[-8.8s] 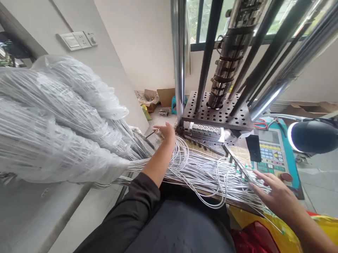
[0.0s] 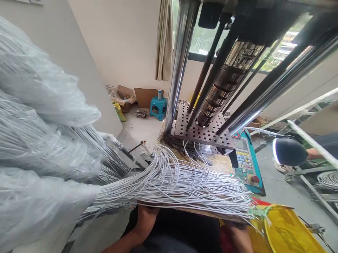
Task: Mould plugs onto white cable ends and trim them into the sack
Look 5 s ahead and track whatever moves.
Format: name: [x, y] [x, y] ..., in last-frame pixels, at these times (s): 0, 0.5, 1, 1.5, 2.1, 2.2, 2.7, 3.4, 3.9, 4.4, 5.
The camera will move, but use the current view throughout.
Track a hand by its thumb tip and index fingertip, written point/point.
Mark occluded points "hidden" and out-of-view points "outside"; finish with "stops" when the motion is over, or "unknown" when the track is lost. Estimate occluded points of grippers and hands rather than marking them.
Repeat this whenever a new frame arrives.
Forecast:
small bunch of white cables: hidden hidden hidden hidden [229, 182] [229, 181] [233, 179] [239, 178] [246, 180] [255, 187] [273, 193]

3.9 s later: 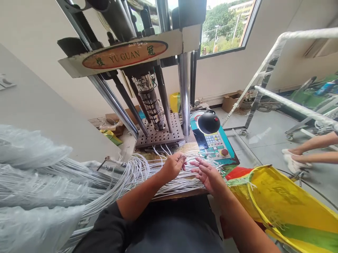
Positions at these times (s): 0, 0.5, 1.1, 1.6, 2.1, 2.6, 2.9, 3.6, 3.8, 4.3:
small bunch of white cables: [189, 156] [195, 158] [206, 158] [202, 155] [194, 153] [211, 170] [211, 174] [209, 183] [202, 184] [183, 181]
left hand: [186, 157]/[185, 164] [192, 164]/[188, 171] [200, 165]/[198, 168] [198, 160]/[197, 167] [196, 157]/[194, 162] [215, 176]/[207, 178] [216, 182]/[212, 184] [216, 192]/[216, 196] [215, 188]/[212, 192] [194, 180]/[195, 187]
right hand: [199, 165]/[197, 159] [204, 157]/[206, 145] [222, 155]/[215, 144] [210, 156]/[210, 151] [217, 167]/[220, 170] [222, 160]/[219, 158] [215, 170]/[215, 174] [206, 182]/[210, 180] [204, 196]/[196, 170] [195, 161]/[192, 158]

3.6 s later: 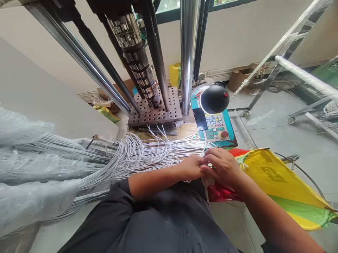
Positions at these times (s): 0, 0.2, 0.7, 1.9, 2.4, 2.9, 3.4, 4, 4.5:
small bunch of white cables: [205, 166] [197, 167] [177, 164] [169, 155] [180, 155] [182, 156] [182, 155] [174, 143] [177, 148]
left hand: [211, 175]/[210, 179] [210, 173]/[206, 175] [188, 165]/[189, 171] [176, 150]/[171, 158] [188, 151]/[184, 156] [188, 153]/[190, 152] [189, 152]/[186, 157] [178, 132]/[177, 136] [184, 140]/[179, 147]
right hand: [202, 166]/[206, 164] [197, 179]/[191, 154] [192, 143]/[189, 139] [194, 146]/[190, 141] [195, 148]/[192, 142] [196, 148]/[193, 142] [195, 149]/[193, 143] [192, 149]/[192, 143] [192, 149]/[192, 142]

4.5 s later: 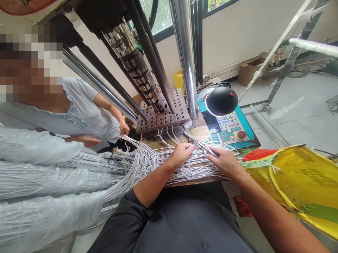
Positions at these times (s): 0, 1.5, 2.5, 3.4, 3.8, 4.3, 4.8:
left hand: [196, 146]/[192, 153] [192, 141]/[191, 148] [196, 146]/[195, 144] [194, 149]/[192, 151] [192, 148]/[191, 149] [192, 142]/[192, 148] [188, 144]/[188, 144]

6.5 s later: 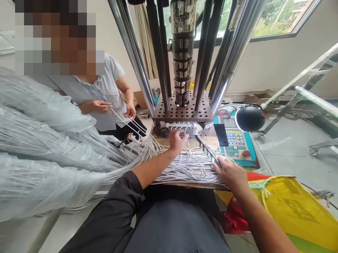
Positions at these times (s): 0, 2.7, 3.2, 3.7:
metal cable-holding bar: [180, 126] hidden [182, 126] [187, 124]

